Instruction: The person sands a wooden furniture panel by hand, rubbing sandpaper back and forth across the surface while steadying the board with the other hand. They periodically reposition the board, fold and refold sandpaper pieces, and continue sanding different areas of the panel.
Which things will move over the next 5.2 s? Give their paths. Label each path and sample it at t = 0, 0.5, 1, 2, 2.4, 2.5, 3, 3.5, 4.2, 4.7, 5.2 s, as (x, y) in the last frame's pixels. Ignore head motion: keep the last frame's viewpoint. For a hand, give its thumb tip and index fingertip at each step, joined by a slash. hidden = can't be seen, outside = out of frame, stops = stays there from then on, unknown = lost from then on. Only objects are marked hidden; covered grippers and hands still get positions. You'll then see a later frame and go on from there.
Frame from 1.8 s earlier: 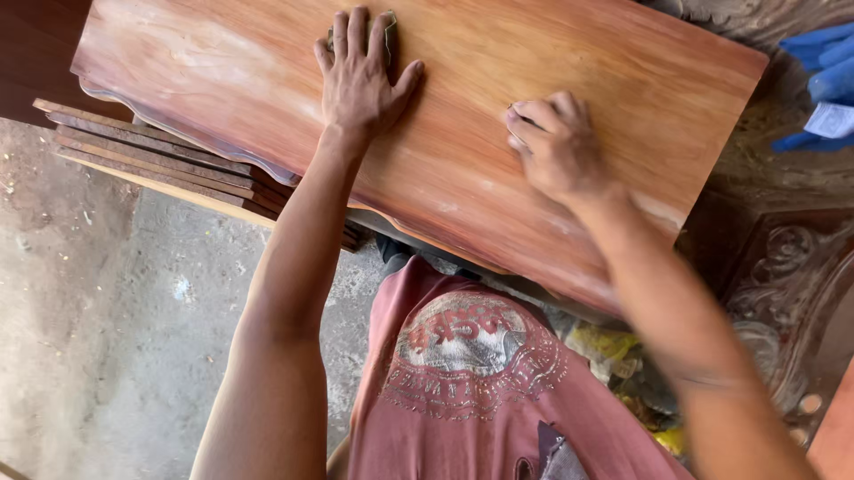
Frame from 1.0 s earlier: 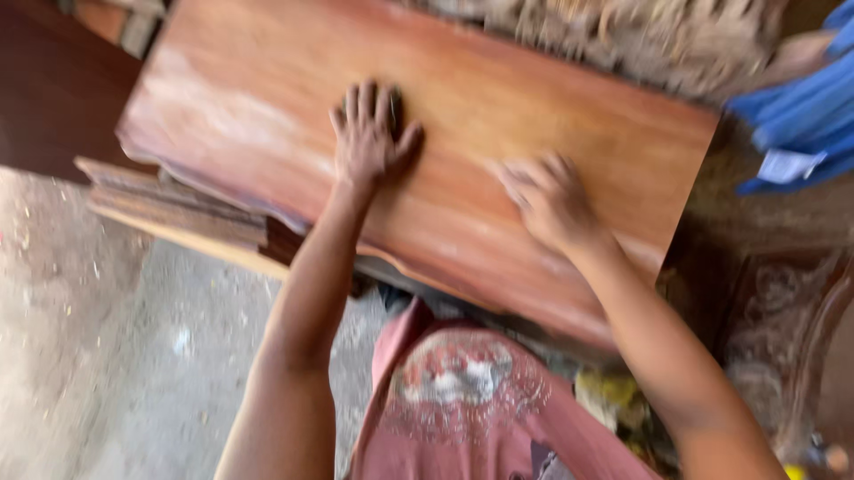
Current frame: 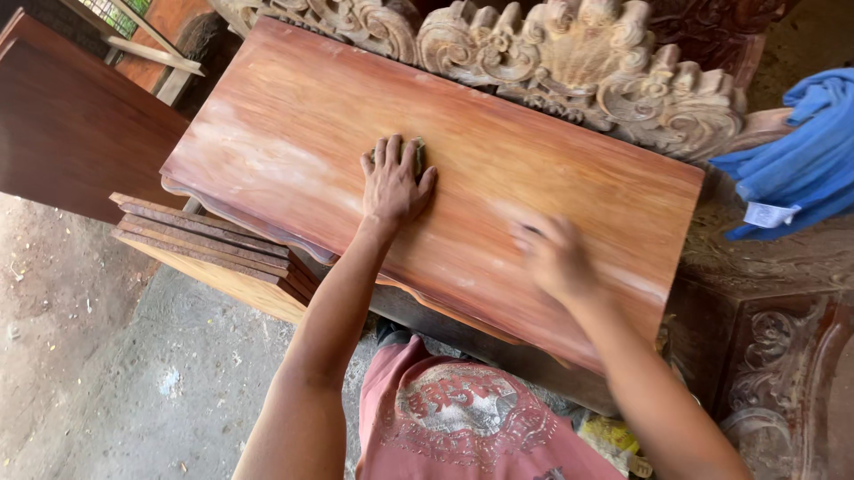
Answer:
maroon sandpaper with white backing: (528, 229) (474, 216) (508, 131) (427, 90) (460, 104) (482, 110) (441, 97) (453, 94) (463, 100) (485, 106) (473, 103)
dark sandpaper with yellow backing: (416, 157) (426, 164) (338, 105) stops
left hand: (432, 171)/(414, 142) (432, 179)/(421, 147) (357, 118)/(335, 95) (354, 120)/(333, 92) stops
right hand: (525, 244)/(519, 234) (474, 230)/(474, 219) (504, 121)/(496, 123) (429, 97)/(423, 92) (450, 102)/(440, 107) (459, 105)/(453, 104) (449, 94)/(446, 91) (441, 93)/(438, 95) (450, 98)/(442, 98) (463, 103)/(458, 108) (491, 115)/(485, 112)

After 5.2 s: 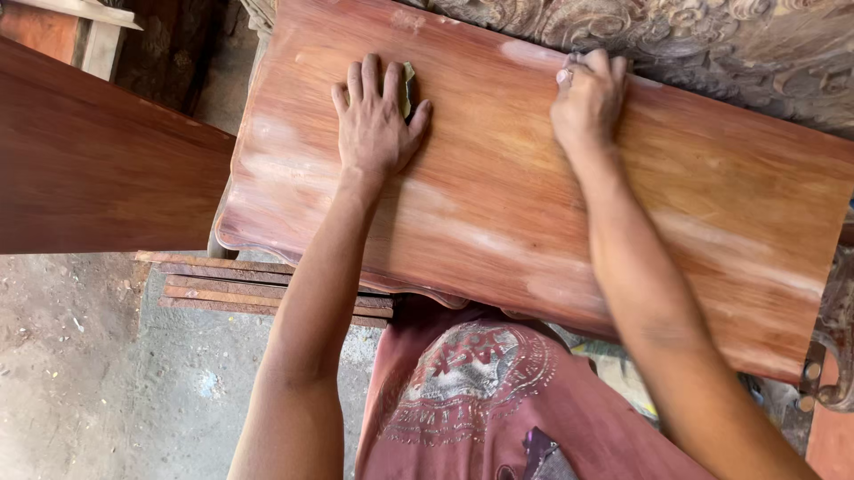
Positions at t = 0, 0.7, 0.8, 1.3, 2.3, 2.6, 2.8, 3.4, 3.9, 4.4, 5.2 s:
maroon sandpaper with white backing: (572, 64) (559, 63) (561, 63) (595, 97) (651, 189) (540, 183) (408, 161) (279, 55) (336, 61) (329, 68) (350, 9)
dark sandpaper with yellow backing: (406, 89) (403, 88) (402, 90) (393, 90) (589, 166) stops
left hand: (429, 104)/(395, 66) (425, 107)/(393, 69) (424, 107)/(392, 68) (416, 106)/(386, 68) (614, 217)/(588, 143) (548, 182)/(547, 159) (414, 168)/(397, 130) (322, 69)/(304, 42) (323, 61)/(302, 32) (317, 66)/(303, 35) (348, 15)/outside
right hand: (599, 80)/(589, 76) (569, 71)/(567, 79) (574, 80)/(568, 83) (611, 99)/(607, 91) (670, 170)/(656, 172) (571, 148)/(557, 161) (488, 126)/(494, 126) (437, 97)/(455, 51) stops

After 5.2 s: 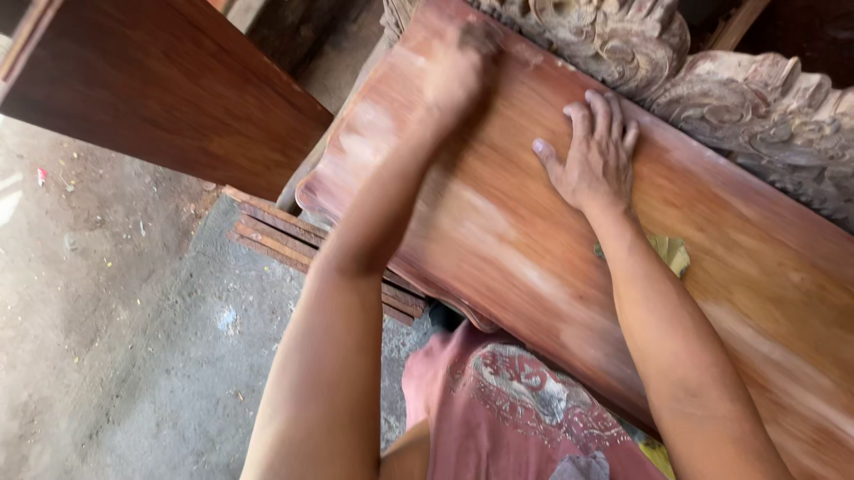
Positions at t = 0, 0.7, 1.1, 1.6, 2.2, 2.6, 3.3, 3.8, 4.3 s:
maroon sandpaper with white backing: (480, 40) (480, 42) (457, 37) (453, 31) (473, 39) (446, 21) (536, 73) (425, 18) (486, 46)
left hand: (477, 44)/(482, 11) (486, 49)/(487, 37) (486, 55)/(494, 27) (473, 38)/(473, 13) (487, 55)/(497, 30) (474, 44)/(485, 23) (514, 75)/(536, 67) (462, 45)/(474, 30) (510, 66)/(518, 47)
right hand: (536, 146)/(568, 110) (534, 142)/(567, 105) (537, 139)/(567, 104) (560, 129)/(569, 105) (565, 128)/(571, 106) (566, 128)/(569, 107) (568, 127)/(575, 105) (567, 128)/(587, 97) (567, 130)/(587, 98)

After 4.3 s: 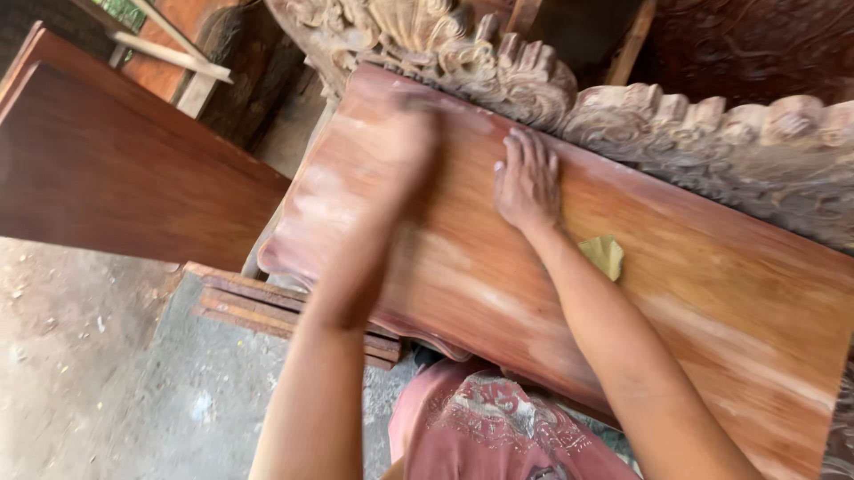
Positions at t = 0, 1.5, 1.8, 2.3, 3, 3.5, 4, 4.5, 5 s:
large reddish wooden panel: (554, 256) (547, 253) (553, 255) (543, 275) stops
maroon sandpaper with white backing: (416, 105) (657, 216) (659, 217) (658, 249) (437, 140) (387, 114) (416, 124) (384, 107) (407, 164)
left hand: (440, 119)/(445, 103) (343, 171)/(299, 158) (340, 177)/(293, 160) (341, 213)/(290, 201) (344, 201)/(300, 189) (346, 203)/(302, 191) stops
right hand: (498, 166)/(510, 137) (664, 209)/(673, 200) (659, 209)/(673, 199) (661, 241)/(678, 236) (432, 150)/(426, 141) (399, 128)/(397, 128) (399, 128)/(397, 128) (398, 124)/(394, 123) (385, 161)/(379, 157)

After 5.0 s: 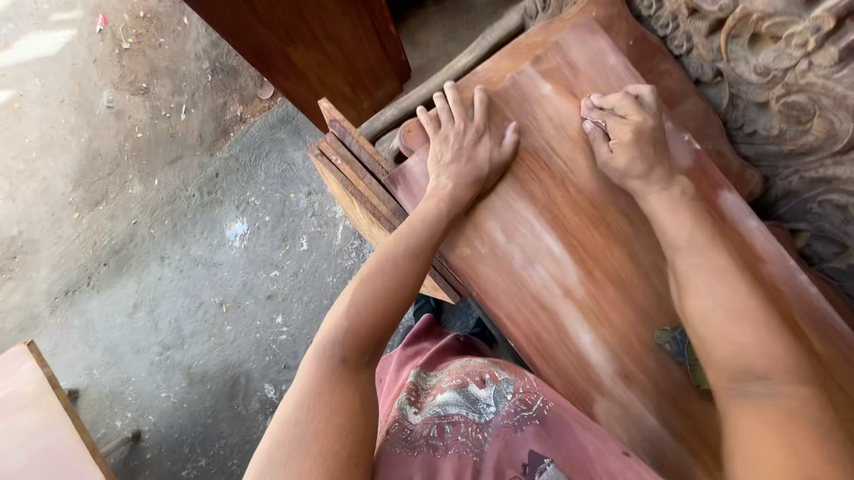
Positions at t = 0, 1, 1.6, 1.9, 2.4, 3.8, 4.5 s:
maroon sandpaper with white backing: (596, 117) (568, 106) (671, 145) (695, 157) (657, 100) (683, 119) (752, 198)
right hand: (575, 101)/(571, 93) (545, 93)/(546, 92) (659, 144)/(656, 143) (667, 147)/(662, 142) (653, 124)/(655, 120) (680, 124)/(681, 122) (710, 182)/(721, 183)

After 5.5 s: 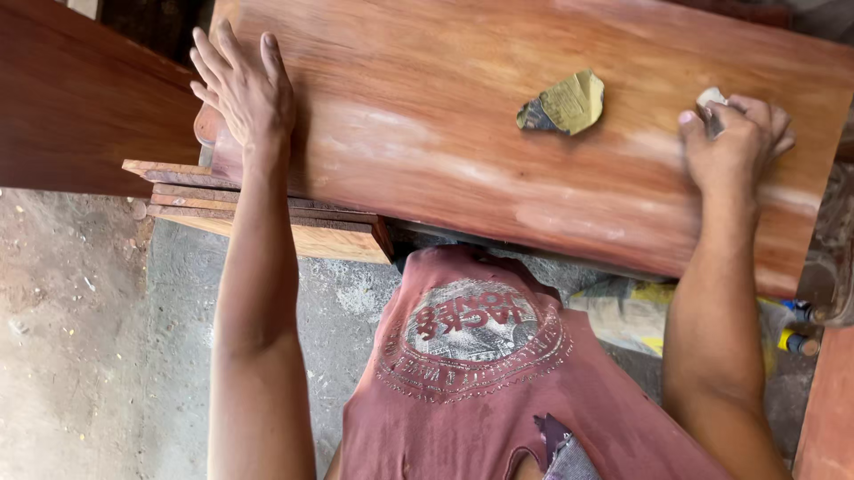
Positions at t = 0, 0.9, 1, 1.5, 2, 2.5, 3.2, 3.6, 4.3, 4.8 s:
maroon sandpaper with white backing: (714, 105) (711, 130) stops
dark sandpaper with yellow backing: (564, 105) (474, 211) (496, 224) (582, 249) (587, 260) (575, 235) (509, 205) (432, 161) (403, 163) (270, 155)
left hand: (270, 40)/(222, 24) (479, 218)/(470, 181) (490, 221)/(477, 183) (542, 250)/(538, 242) (561, 250)/(558, 238) (552, 224)/(557, 211) (474, 214)/(488, 202) (426, 196)/(429, 164) (423, 194)/(421, 163) (386, 197)/(385, 161)
right hand: (703, 128)/(720, 117) (484, 250)/(490, 240) (517, 238)/(517, 233) (642, 230)/(629, 232) (616, 248)/(617, 249) (588, 222)/(611, 217) (531, 202)/(554, 182) (493, 80)/(519, 36) (501, 90)/(516, 64) (511, 89)/(524, 59)

